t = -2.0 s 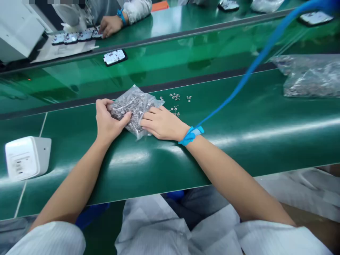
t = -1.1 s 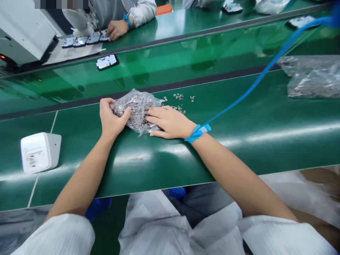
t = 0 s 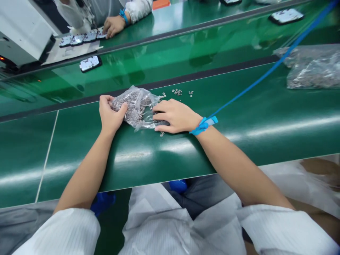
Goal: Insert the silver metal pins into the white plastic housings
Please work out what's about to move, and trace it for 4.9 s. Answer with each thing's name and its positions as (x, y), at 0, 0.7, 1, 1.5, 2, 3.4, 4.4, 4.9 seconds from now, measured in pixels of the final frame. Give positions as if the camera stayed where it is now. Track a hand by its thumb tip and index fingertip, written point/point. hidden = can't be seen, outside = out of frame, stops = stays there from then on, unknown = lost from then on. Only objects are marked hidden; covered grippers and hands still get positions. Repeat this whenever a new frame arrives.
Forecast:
clear plastic bag of metal pins: (135, 107) (133, 107) (113, 111) (108, 112) stops
pile of silver metal pins: hidden (167, 118) (170, 111) (175, 103) (178, 104) (176, 97) (183, 98) (186, 96)
left hand: (124, 105)/(113, 101) (118, 103)/(107, 101) (99, 112)/(87, 108) (176, 130)/(170, 111) (157, 127)/(160, 121) (168, 126)/(165, 108) (180, 123)/(182, 102) (179, 122)/(186, 113)
right hand: (153, 131)/(152, 121) (161, 127)/(158, 120) (171, 114)/(166, 105) (169, 119)/(164, 102) (169, 122)/(163, 111) (176, 111)/(167, 101) (183, 111)/(184, 90) (203, 98)/(206, 94)

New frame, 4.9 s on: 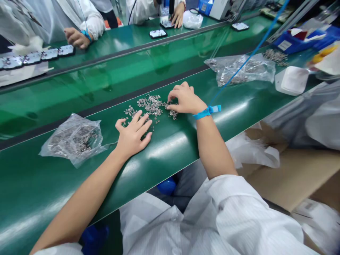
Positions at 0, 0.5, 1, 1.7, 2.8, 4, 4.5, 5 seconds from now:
right hand: (164, 106)/(166, 102) (150, 115)/(150, 119) (147, 116)/(149, 120) (170, 111)/(172, 106) (175, 111)/(176, 108) (173, 107)/(173, 104) (179, 101)/(174, 101) (173, 97)/(170, 95)

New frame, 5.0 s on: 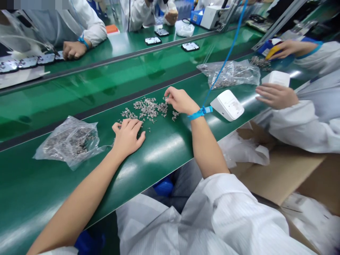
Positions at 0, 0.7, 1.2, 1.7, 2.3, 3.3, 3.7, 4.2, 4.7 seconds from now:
white plastic housing: (227, 106) (227, 106) (213, 107) (186, 141) (186, 141) (185, 143) stops
left hand: (144, 131)/(143, 124) (149, 137)/(151, 131) (164, 134)/(166, 126) (199, 167)/(196, 153) (199, 167)/(197, 155) (204, 157)/(198, 155) (206, 164)/(198, 154) (207, 163)/(200, 151) (206, 163)/(201, 152)
right hand: (168, 101)/(165, 99) (213, 105)/(208, 103) (224, 112)/(218, 111) (202, 138)/(203, 139) (195, 136)/(192, 132) (200, 133)/(198, 136) (201, 132)/(202, 135) (203, 135)/(201, 135) (202, 138)/(200, 137)

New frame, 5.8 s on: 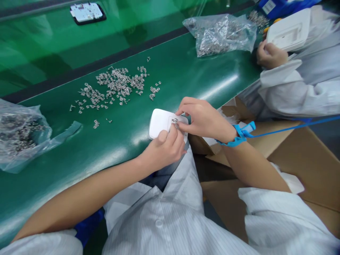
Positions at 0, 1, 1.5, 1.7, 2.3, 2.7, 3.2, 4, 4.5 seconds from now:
white plastic housing: (167, 126) (156, 130) (155, 128) (157, 128) (161, 127) stops
left hand: (183, 146)/(179, 135) (178, 143)/(171, 133) (177, 141)/(172, 134) (179, 141)/(172, 134) (183, 140)/(171, 136) (184, 141)/(172, 138) (184, 142)/(171, 134) (182, 142)/(172, 133) (179, 142)/(172, 134)
right hand: (180, 121)/(178, 119) (171, 108)/(171, 110) (174, 119)/(174, 122) (170, 120)/(174, 120) (175, 116)/(175, 119) (173, 115)/(178, 122) (177, 118)/(177, 121) stops

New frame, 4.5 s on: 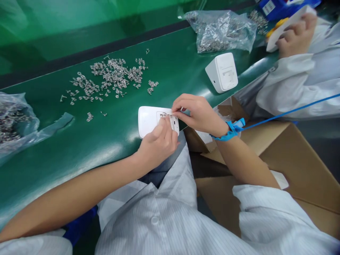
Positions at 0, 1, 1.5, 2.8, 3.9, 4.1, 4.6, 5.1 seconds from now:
white plastic housing: (157, 122) (155, 123) (154, 121) (135, 129) outside stops
white plastic housing: (222, 72) (222, 72) (222, 72) (222, 72) (133, 126) (131, 126) (145, 134) (143, 134)
left hand: (176, 139)/(169, 130) (176, 135)/(168, 130) (179, 136)/(169, 131) (160, 155)/(144, 149) (130, 183)/(117, 170) (140, 177)/(123, 163) (154, 180)/(143, 156) (153, 177)/(140, 154)
right hand: (174, 113)/(173, 117) (174, 110)/(176, 116) (174, 110)/(174, 115) (178, 98)/(187, 89) (123, 138)/(122, 133) (107, 109)/(105, 108) (98, 118)/(102, 119) (107, 122)/(107, 122)

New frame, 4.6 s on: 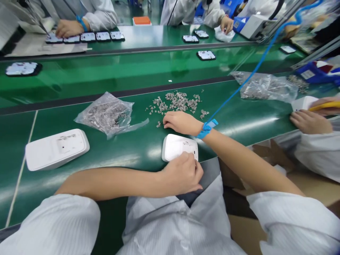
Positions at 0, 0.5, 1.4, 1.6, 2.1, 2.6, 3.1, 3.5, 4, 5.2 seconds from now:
white plastic housing: (180, 149) (178, 148) (174, 148) (174, 149) (174, 149) (169, 151) (170, 150) (169, 154) (171, 151) (174, 147)
left hand: (201, 186)/(196, 161) (202, 183)/(193, 159) (201, 176)/(194, 158) (201, 176)/(194, 158) (201, 175)/(193, 159) (198, 175)/(193, 158) (199, 178)/(193, 155) (200, 176)/(193, 156) (203, 174)/(195, 156) (202, 171)/(193, 155)
right hand: (165, 124)/(165, 125) (171, 128)/(168, 129) (183, 141)/(185, 143) (183, 141)/(185, 143) (185, 138)/(181, 139) (184, 136)/(189, 141) (187, 140)/(185, 142) (186, 140)/(183, 140) (203, 91)/(203, 90) (205, 107)/(205, 108)

